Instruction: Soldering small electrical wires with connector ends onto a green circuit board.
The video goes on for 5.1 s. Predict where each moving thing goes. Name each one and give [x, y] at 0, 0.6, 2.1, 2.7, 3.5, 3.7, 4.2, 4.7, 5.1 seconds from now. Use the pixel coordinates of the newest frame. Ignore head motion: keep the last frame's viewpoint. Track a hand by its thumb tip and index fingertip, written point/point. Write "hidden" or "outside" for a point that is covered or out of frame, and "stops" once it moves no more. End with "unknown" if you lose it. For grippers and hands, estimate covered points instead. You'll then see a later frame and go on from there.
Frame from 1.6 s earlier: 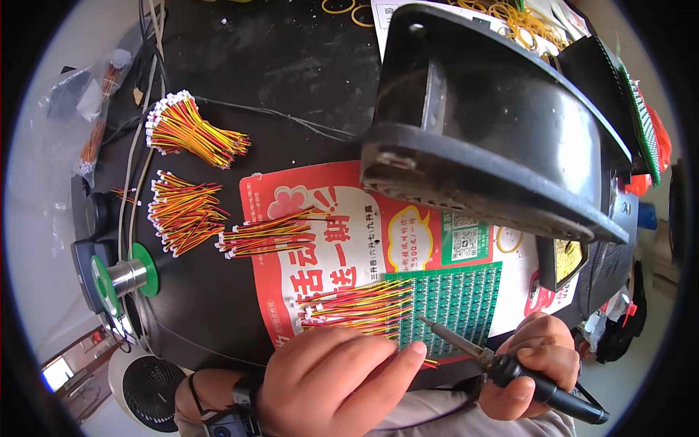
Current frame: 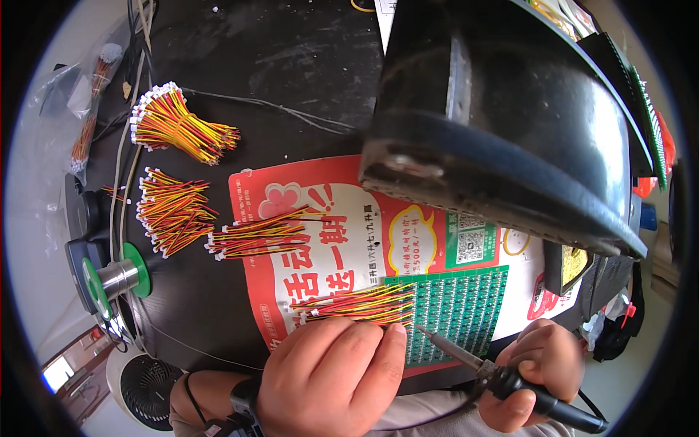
left hand: [377, 340]/[391, 327] [371, 324]/[380, 316] [366, 317]/[372, 308] [368, 323]/[375, 310] [379, 340]/[391, 331] [377, 341]/[389, 330] [380, 339]/[392, 328] [302, 324]/[309, 309] [240, 245]/[250, 219]
right hand: [497, 405]/[521, 364] [495, 401]/[522, 361] [483, 399]/[507, 368] [498, 400]/[512, 369] [491, 403]/[519, 361] [490, 403]/[511, 365] [505, 411]/[516, 366] [528, 393]/[537, 357] [523, 390]/[535, 353]

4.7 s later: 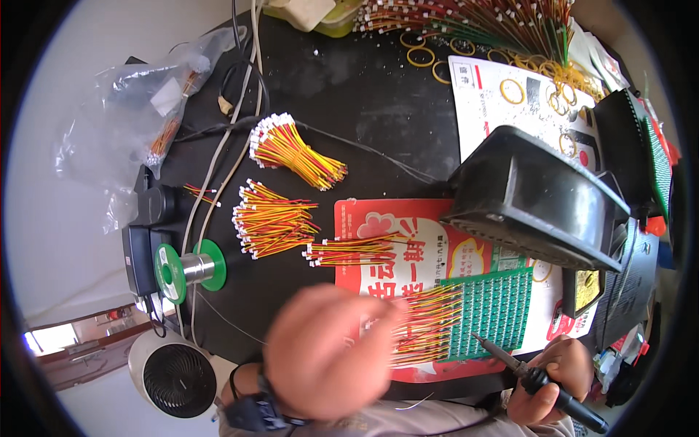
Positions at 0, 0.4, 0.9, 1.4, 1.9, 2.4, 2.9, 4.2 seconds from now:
red-yellow connector wire: hidden hidden hidden [412, 331] [454, 360] [452, 357] [458, 343] hidden
left hand: [380, 318]/[393, 304] [335, 255]/[350, 236] [321, 271]/[341, 252] [410, 345]/[419, 332] [418, 355]/[440, 345] [425, 352]/[448, 340] [431, 344]/[449, 333] [430, 344]/[446, 331]
right hand: [541, 391]/[551, 365] [538, 389]/[550, 363] [534, 386]/[546, 363] [531, 386]/[546, 362] [537, 391]/[551, 365] [541, 394]/[552, 366] [533, 391]/[546, 365] [517, 389]/[532, 362]

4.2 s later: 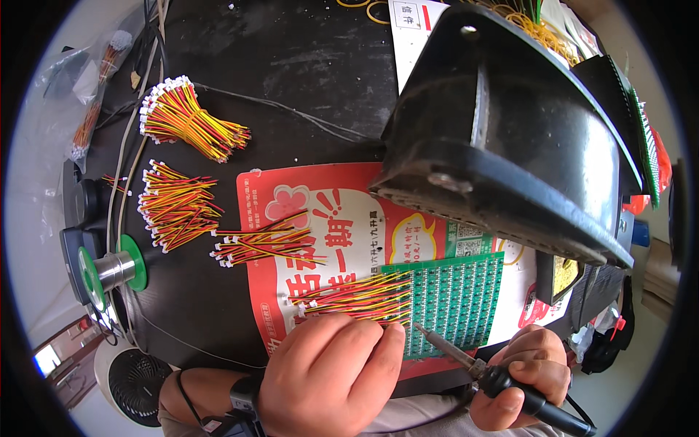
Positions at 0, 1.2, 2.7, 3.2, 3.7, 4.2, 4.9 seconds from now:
red-yellow connector wire: hidden hidden hidden hidden [396, 413] [401, 386] hidden
left hand: [378, 342]/[394, 329] [366, 319]/[372, 308] [304, 312]/[317, 287] [228, 264]/[244, 242] [370, 394]/[381, 392] [363, 361]/[381, 362] [379, 346]/[395, 335]
right hand: [490, 399]/[506, 364] [492, 403]/[509, 368] [515, 394]/[529, 362] [510, 396]/[526, 360] [505, 399]/[525, 364] [503, 399]/[523, 363] [495, 401]/[515, 364]

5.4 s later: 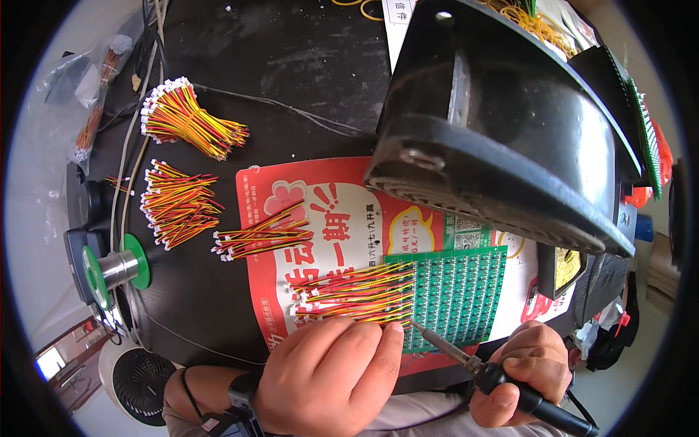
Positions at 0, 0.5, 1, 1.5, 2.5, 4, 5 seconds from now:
left hand: [378, 340]/[390, 325] [378, 342]/[395, 328] [376, 346]/[392, 332] [373, 345]/[389, 329] [373, 344]/[388, 327] [379, 340]/[395, 325] [221, 272]/[229, 250]
right hand: [489, 397]/[512, 359] [498, 398]/[518, 363] [483, 399]/[510, 362] [489, 395]/[503, 366] [485, 397]/[508, 363] [504, 403]/[513, 369] [510, 390]/[525, 357]

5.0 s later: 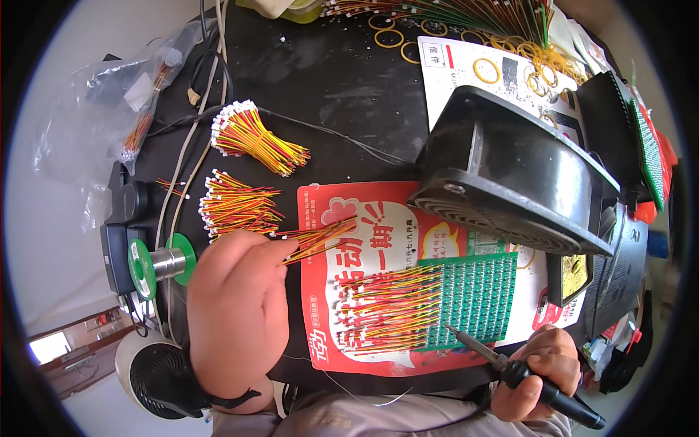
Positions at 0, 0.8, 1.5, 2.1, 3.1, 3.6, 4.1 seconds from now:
red-yellow connector wire: [308, 255] [384, 304] [447, 365] hidden hidden hidden hidden
left hand: [275, 270]/[287, 251] [378, 341]/[369, 319] [410, 354]/[431, 347] [406, 345]/[422, 331] stops
right hand: [520, 383]/[535, 356] [518, 387]/[533, 358] [514, 385]/[531, 359] [503, 387]/[520, 361] [502, 383]/[516, 364] [499, 380]/[508, 365] [504, 389]/[516, 368]

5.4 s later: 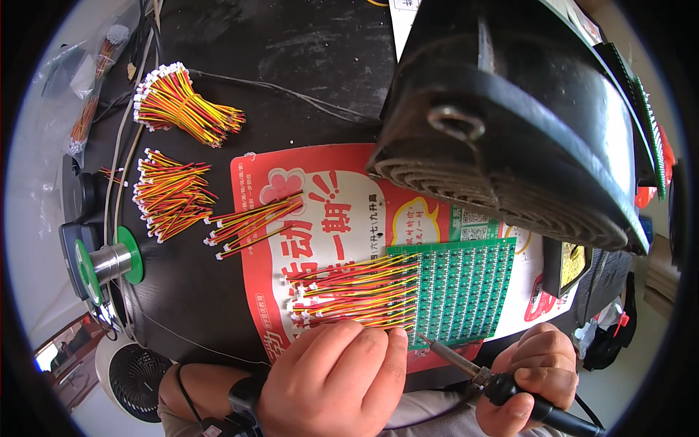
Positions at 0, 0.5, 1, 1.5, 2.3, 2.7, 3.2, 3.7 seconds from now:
red-yellow connector wire: hidden hidden [256, 237] [259, 250] [302, 280] [294, 291] hidden hidden
left hand: [388, 347]/[394, 331] [381, 343]/[398, 330] [224, 268]/[217, 253] [223, 275]/[221, 260] [271, 305]/[268, 280] [299, 319]/[301, 301] [372, 358]/[388, 354] [374, 349]/[386, 340]
right hand: [490, 409]/[511, 376] [518, 395]/[530, 368] [516, 394]/[528, 364] [511, 389]/[525, 361] [513, 394]/[526, 361] [512, 388]/[525, 359] [508, 387]/[523, 359] [497, 393]/[514, 362]

